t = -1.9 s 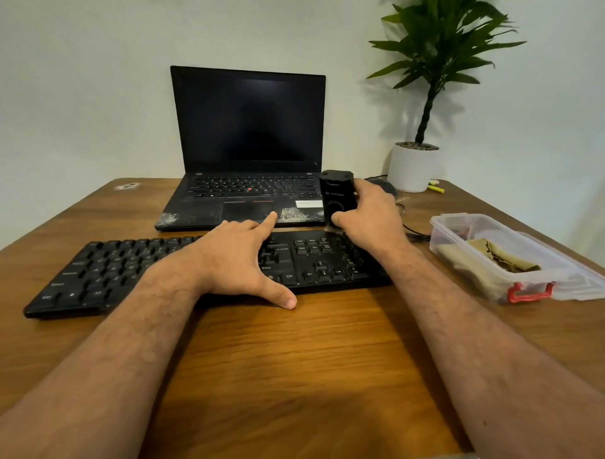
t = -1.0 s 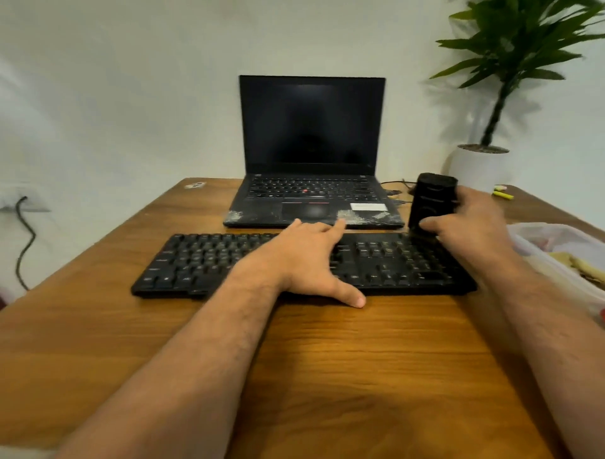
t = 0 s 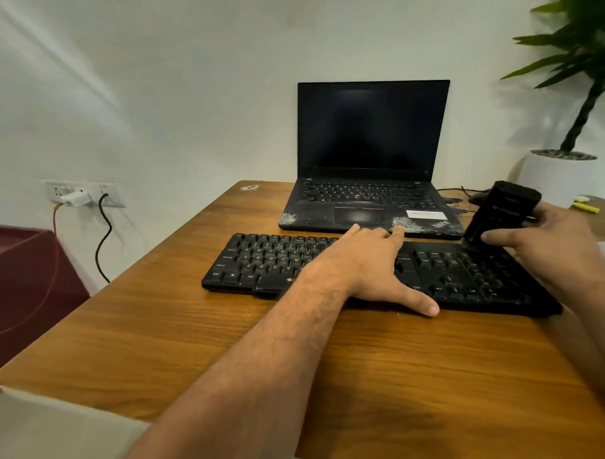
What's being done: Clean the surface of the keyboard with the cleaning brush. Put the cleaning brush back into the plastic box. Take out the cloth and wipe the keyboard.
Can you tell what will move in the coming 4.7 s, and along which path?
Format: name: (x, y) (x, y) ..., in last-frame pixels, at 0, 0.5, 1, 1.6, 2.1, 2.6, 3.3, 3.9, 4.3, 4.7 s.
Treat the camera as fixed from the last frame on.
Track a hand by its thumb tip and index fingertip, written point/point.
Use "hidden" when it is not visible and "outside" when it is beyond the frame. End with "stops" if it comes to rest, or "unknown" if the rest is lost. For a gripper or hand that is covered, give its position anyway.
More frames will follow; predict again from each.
black cleaning brush: (500, 216) (523, 217) (524, 211) (552, 215) outside outside stops
yellow cloth: outside outside outside outside outside outside outside (445, 260) (326, 237) (310, 220)
left hand: (435, 307)/(403, 223) (436, 309)/(401, 224) (441, 309)/(406, 225) (473, 281)/(432, 215) (548, 304)/(515, 251) outside/(585, 240) outside/(578, 220) (432, 210)/(452, 209) (315, 194)/(303, 182) (301, 183)/(303, 195)
right hand: (478, 242)/(497, 210) (511, 231)/(527, 207) (518, 212)/(528, 203) (558, 214)/(570, 205) outside outside outside (494, 207)/(514, 169) (343, 176)/(330, 180) (308, 175)/(301, 180)

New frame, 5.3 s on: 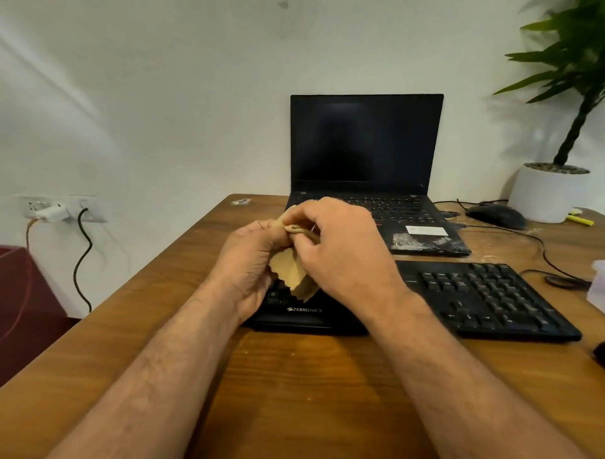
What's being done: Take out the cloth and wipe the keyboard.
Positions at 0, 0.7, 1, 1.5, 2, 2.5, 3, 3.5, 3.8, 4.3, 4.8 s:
yellow cloth: (293, 263) (315, 238) (312, 241) (300, 237) (298, 247) (208, 283) (238, 282) (238, 266) (232, 266) (292, 231) (243, 259)
left hand: (290, 243)/(295, 229) (288, 220)/(300, 216) (290, 220)/(297, 215) (288, 203)/(299, 212) (229, 247)/(234, 248) (220, 256)/(229, 253) (221, 257)/(232, 251) (220, 256)/(230, 252) (217, 256)/(232, 252) (221, 257)/(232, 254) (246, 334)/(231, 234)
right hand: (290, 227)/(280, 215) (310, 211)/(333, 196) (296, 223)/(306, 214) (273, 253)/(289, 206) (294, 246)/(287, 239) (231, 286)/(194, 283) (256, 274)/(217, 270) (256, 258)/(234, 253) (244, 253)/(231, 246) (299, 218)/(290, 226) (261, 265)/(230, 247)

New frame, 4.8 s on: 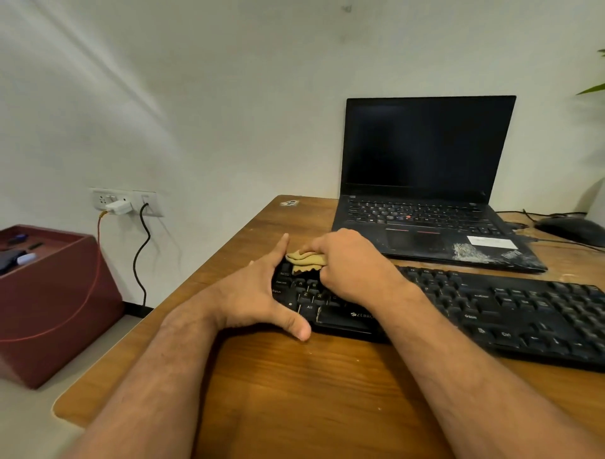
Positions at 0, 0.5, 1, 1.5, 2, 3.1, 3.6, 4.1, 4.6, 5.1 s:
yellow cloth: (307, 261) (301, 287) (323, 306) (321, 253) (327, 255) (315, 299) (333, 300) (337, 255) (343, 257) (314, 286)
left hand: (313, 336)/(291, 235) (316, 339)/(280, 231) (314, 341)/(283, 233) (325, 339)/(295, 228) (323, 343)/(296, 226) (325, 342)/(294, 227) (325, 343)/(294, 229) (324, 341)/(304, 227) (327, 344)/(300, 226) (329, 344)/(300, 227)
right hand: (322, 268)/(291, 248) (278, 288)/(292, 291) (350, 309)/(310, 311) (348, 260)/(308, 234) (339, 266)/(327, 261) (344, 300)/(298, 302) (360, 297)/(324, 308) (352, 259)/(326, 248) (361, 262)/(333, 249) (344, 296)/(290, 284)

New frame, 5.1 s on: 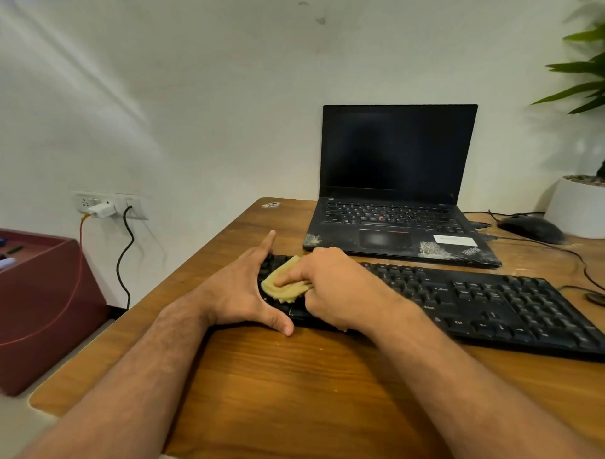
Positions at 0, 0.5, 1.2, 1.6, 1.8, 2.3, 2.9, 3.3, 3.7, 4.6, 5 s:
yellow cloth: (284, 282) (321, 299) (313, 267) (305, 259) (338, 251) (289, 272) (306, 294) (311, 269) (315, 262) (339, 290) (336, 275)
left hand: (296, 335)/(275, 228) (298, 336)/(274, 230) (298, 330)/(286, 229) (301, 333)/(287, 226) (300, 332)/(288, 228) (302, 333)/(286, 227) (300, 335)/(284, 229) (310, 326)/(296, 229) (313, 331)/(301, 229) (312, 328)/(298, 227) (318, 329)/(306, 227)
right hand: (312, 290)/(261, 280) (342, 303)/(319, 316) (332, 268)/(298, 251) (323, 262)/(294, 248) (354, 254)/(336, 251) (310, 275)/(276, 267) (335, 296)/(287, 292) (328, 276)/(290, 253) (331, 270)/(306, 255) (355, 286)/(323, 291) (355, 275)/(320, 272)

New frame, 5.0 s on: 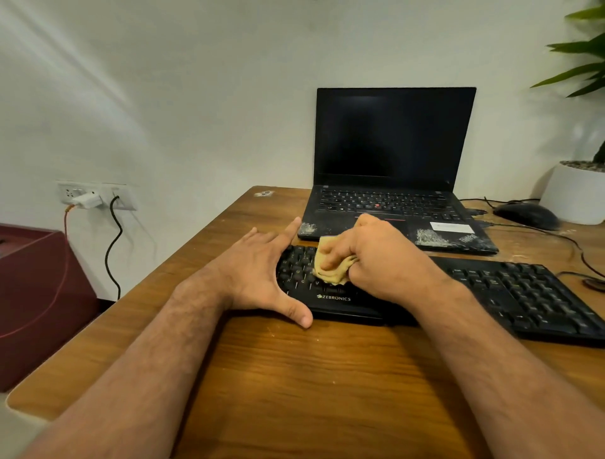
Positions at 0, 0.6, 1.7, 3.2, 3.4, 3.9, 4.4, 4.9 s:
yellow cloth: (332, 263) (316, 258) (308, 284) (321, 275) (317, 275) (336, 281) stops
left hand: (314, 319)/(300, 214) (321, 324)/(308, 214) (317, 325)/(307, 212) (324, 325)/(313, 215) (323, 323)/(310, 216) (323, 326)/(310, 218) (323, 323)/(309, 219) (319, 322)/(307, 220)
right hand: (351, 262)/(315, 260) (334, 257)/(300, 244) (320, 286)/(290, 288) (351, 278)/(308, 273) (346, 280)/(298, 272) (361, 277)/(314, 271) (361, 287)/(316, 282) (368, 276)/(320, 270)

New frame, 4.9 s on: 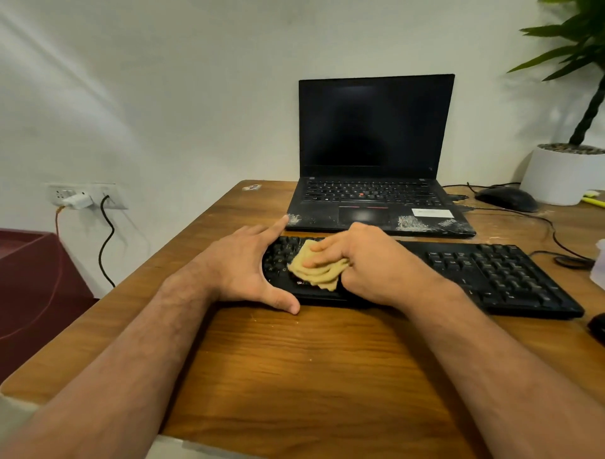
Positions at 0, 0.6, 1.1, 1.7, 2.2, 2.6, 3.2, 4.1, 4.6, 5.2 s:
yellow cloth: (317, 267) (318, 245) (327, 252) (310, 258) (297, 269) (323, 253) (330, 244) (315, 260) (325, 247) (341, 246)
left hand: (299, 308)/(288, 212) (314, 312)/(303, 212) (316, 310)/(299, 207) (313, 310)/(297, 208) (312, 311)/(294, 206) (313, 310)/(295, 206) (324, 315)/(307, 206) (312, 313)/(301, 209) stops
right hand: (346, 263)/(299, 259) (339, 247)/(308, 234) (342, 248)/(314, 240) (335, 262)/(292, 243) (320, 274)/(276, 268) (341, 251)/(308, 243) (357, 244)/(323, 227) (331, 256)/(314, 258) (329, 244)/(326, 241) (324, 274)/(330, 254)

